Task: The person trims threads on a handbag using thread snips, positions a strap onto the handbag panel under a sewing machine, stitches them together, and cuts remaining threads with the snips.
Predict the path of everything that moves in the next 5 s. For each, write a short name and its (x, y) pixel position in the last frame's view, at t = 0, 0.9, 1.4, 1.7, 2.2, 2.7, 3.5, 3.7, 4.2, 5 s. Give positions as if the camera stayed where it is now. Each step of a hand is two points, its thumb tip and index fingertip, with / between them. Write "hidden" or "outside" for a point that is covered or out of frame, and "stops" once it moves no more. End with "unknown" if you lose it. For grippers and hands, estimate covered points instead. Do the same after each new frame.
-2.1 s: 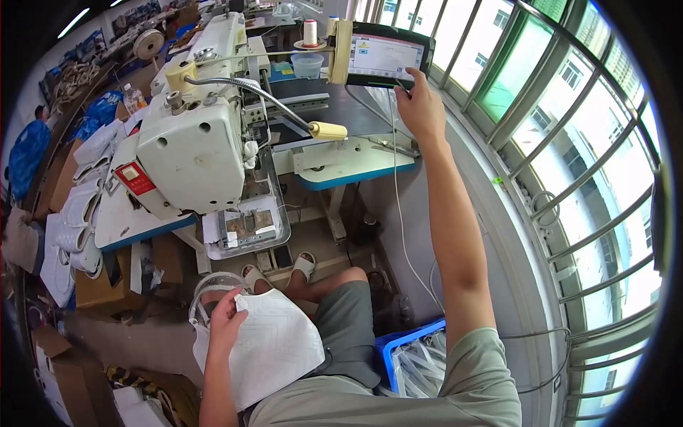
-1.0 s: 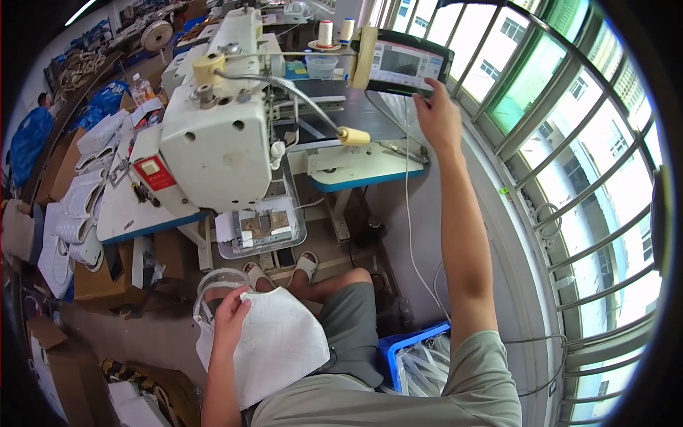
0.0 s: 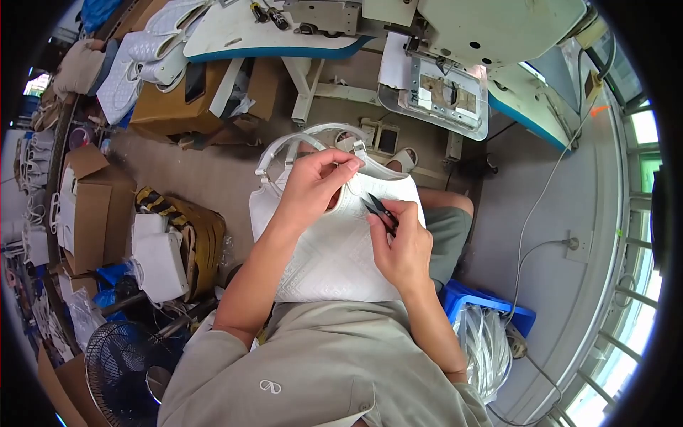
white embossed handbag: (336, 237) (340, 246) (342, 247) (345, 249) (345, 247) (347, 248) (347, 248) (346, 248) (344, 248) (311, 221)
black thread snips: (382, 212) (378, 221) (378, 222) (379, 225) (385, 221) (383, 219) (381, 220) (379, 219) (384, 208) (361, 178)
left hand: (353, 164)/(358, 166) (357, 174)/(364, 176) (356, 177)/(364, 177) (360, 187)/(364, 187) (362, 184)/(367, 183) (362, 185)/(368, 184) (359, 191)/(362, 190) (355, 190)/(360, 188) (360, 183)/(363, 184) (330, 167)/(326, 164)
right hand: (371, 219)/(389, 207) (372, 227)/(385, 220) (373, 228)/(386, 221) (372, 227)/(384, 224) (379, 225)/(395, 222) (373, 221)/(390, 216) (372, 220)/(390, 219) (369, 219)/(387, 219) (379, 212)/(392, 207) (356, 181)/(366, 178)

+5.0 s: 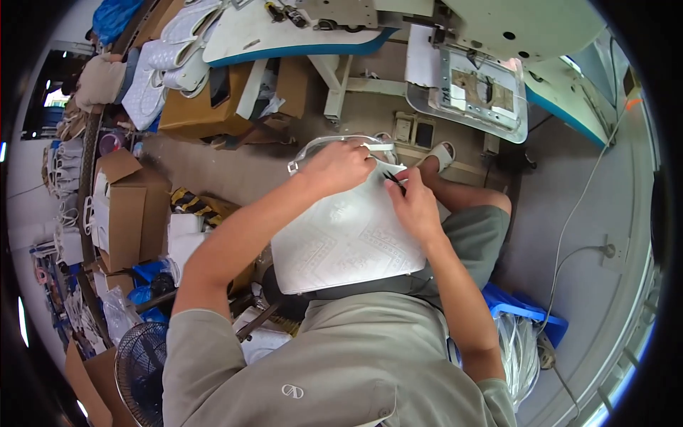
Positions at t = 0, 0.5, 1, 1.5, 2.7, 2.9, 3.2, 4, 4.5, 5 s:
black thread snips: (395, 180) (380, 171) (374, 170) (386, 174) (377, 163) (377, 165) (375, 163) (379, 161) (377, 160) (372, 158)
left hand: (362, 169)/(358, 166) (362, 164)/(362, 160) (359, 166)/(360, 161) (365, 166)/(365, 163) (360, 159)/(360, 153) (362, 159)/(362, 153) (361, 160)/(361, 153) (365, 159)/(366, 153) (361, 148)/(360, 145) (359, 144)/(357, 141)
right hand: (389, 185)/(401, 180) (377, 177)/(391, 172) (372, 174)/(384, 167) (385, 179)/(396, 176) (378, 165)/(389, 163) (376, 169)/(388, 166) (374, 167)/(385, 164) (378, 163)/(391, 162) (375, 164)/(388, 162) (371, 164)/(382, 158)

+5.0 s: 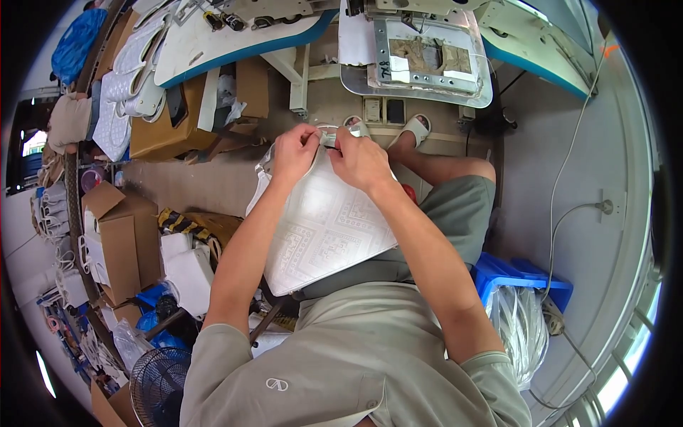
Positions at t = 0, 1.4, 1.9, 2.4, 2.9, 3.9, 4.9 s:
white embossed handbag: (322, 218) (324, 214) (327, 212) (331, 212) stops
black thread snips: (333, 148) (346, 145) (339, 140) (346, 137) (345, 137) (336, 135) (324, 135)
left hand: (318, 136)/(316, 134) (328, 133)/(325, 139) (322, 131)/(321, 141) (320, 130)/(322, 142) (314, 132)/(317, 146) (309, 133)/(314, 142) (303, 130)/(308, 142)
right hand: (332, 155)/(343, 146) (343, 149)/(359, 144) (337, 146)/(348, 140) (343, 143)/(357, 135) (340, 142)/(352, 137) (333, 141)/(347, 131) (325, 141)/(335, 130)

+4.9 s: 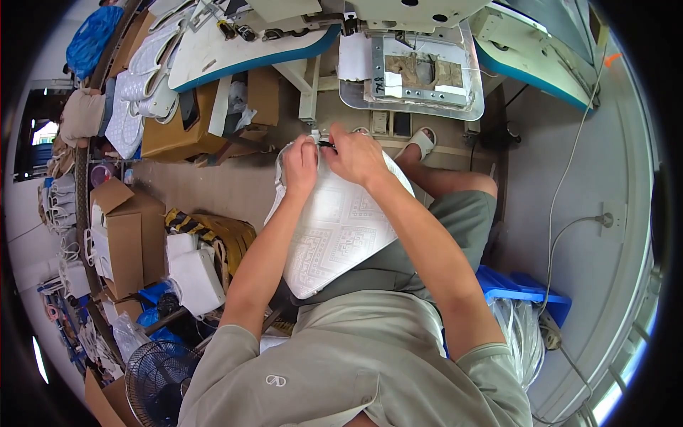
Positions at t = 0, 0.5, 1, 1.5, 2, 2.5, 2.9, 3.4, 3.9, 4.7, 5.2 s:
white embossed handbag: (335, 218) (332, 217) (343, 227) (360, 222) (366, 222) (379, 214) (383, 213) (373, 210) stops
black thread snips: (328, 145) (353, 140) (350, 177) (346, 197) (352, 203) (361, 206) (364, 202) (360, 207) (354, 205) stops
left hand: (308, 140)/(313, 151) (258, 145)/(255, 140) (299, 181)/(310, 168) (313, 176)/(324, 165) (314, 183)/(323, 170) (334, 209)/(330, 182) (342, 221)/(331, 179) (326, 216)/(318, 184) (327, 214)/(321, 182) (326, 215)/(320, 181) (327, 215)/(321, 186)
right hand: (328, 151)/(338, 141) (345, 144)/(351, 142) (343, 179)/(346, 174) (343, 205)/(352, 185) (346, 210)/(358, 193) (351, 213)/(365, 195) (356, 210)/(365, 190) (357, 215)/(364, 200) (353, 213)/(359, 200) (350, 213)/(358, 199) (349, 207)/(357, 198)

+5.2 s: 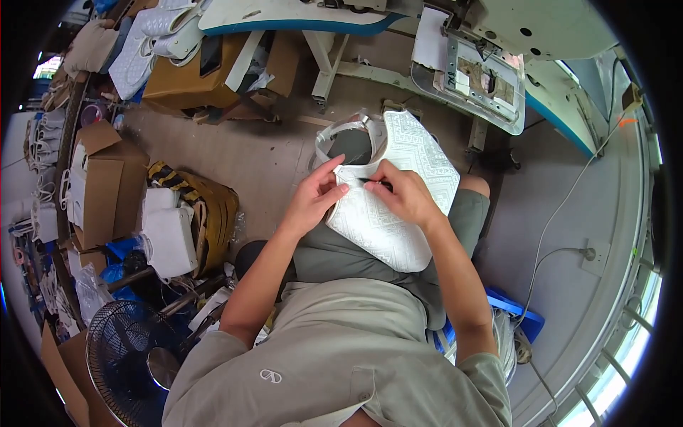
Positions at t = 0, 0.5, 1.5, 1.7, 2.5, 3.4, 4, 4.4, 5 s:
white embossed handbag: (392, 195) (389, 191) (394, 190) (392, 189) (390, 188) (400, 174) stops
black thread snips: (376, 183) (396, 169) (357, 175) (351, 174) (373, 173) (353, 178) (353, 186) (345, 188) (352, 182)
left hand: (345, 190)/(343, 161) (346, 172)/(326, 169) (335, 169)/(327, 174) (334, 169)/(328, 173) (338, 169)/(325, 163) (338, 180)/(330, 184) (333, 181)/(325, 186) (334, 182)/(327, 187) (331, 183)/(328, 193)
right hand: (370, 187)/(380, 180) (395, 174)/(398, 171) (357, 182)/(367, 172) (352, 180)/(362, 170) (366, 175)/(377, 169) (358, 186)/(365, 176) (359, 192)/(363, 180) (355, 194)/(359, 183) (357, 189)/(364, 176)

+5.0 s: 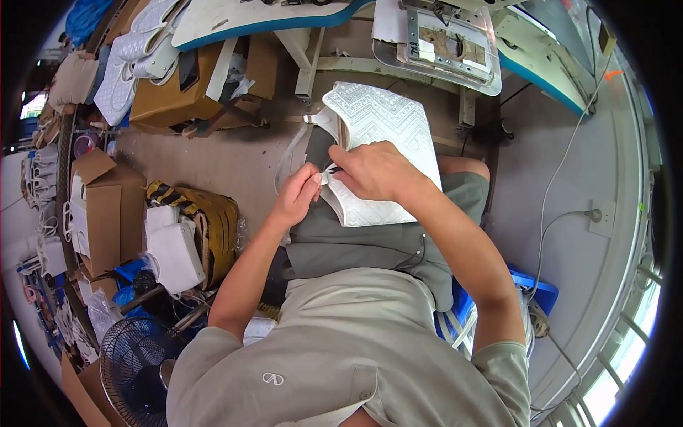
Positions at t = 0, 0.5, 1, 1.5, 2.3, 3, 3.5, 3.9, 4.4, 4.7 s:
black thread snips: (336, 170) (336, 171) (331, 178) (332, 173) (329, 173) (337, 174) (326, 179) (334, 180) (338, 179) (328, 183)
left hand: (317, 175)/(315, 185) (314, 176)/(314, 187) (313, 176)/(313, 186) (301, 172)/(303, 184) (310, 178)/(312, 189) (308, 180)/(310, 192) (313, 182)/(314, 193) stops
right hand: (343, 177)/(347, 162) (340, 176)/(345, 165) (339, 183)/(342, 172) (333, 180)/(339, 168) (336, 180)/(339, 165) (335, 182)/(342, 171) (337, 185)/(340, 172) (336, 187)/(344, 178) (339, 189)/(345, 172) (337, 188)/(340, 174)

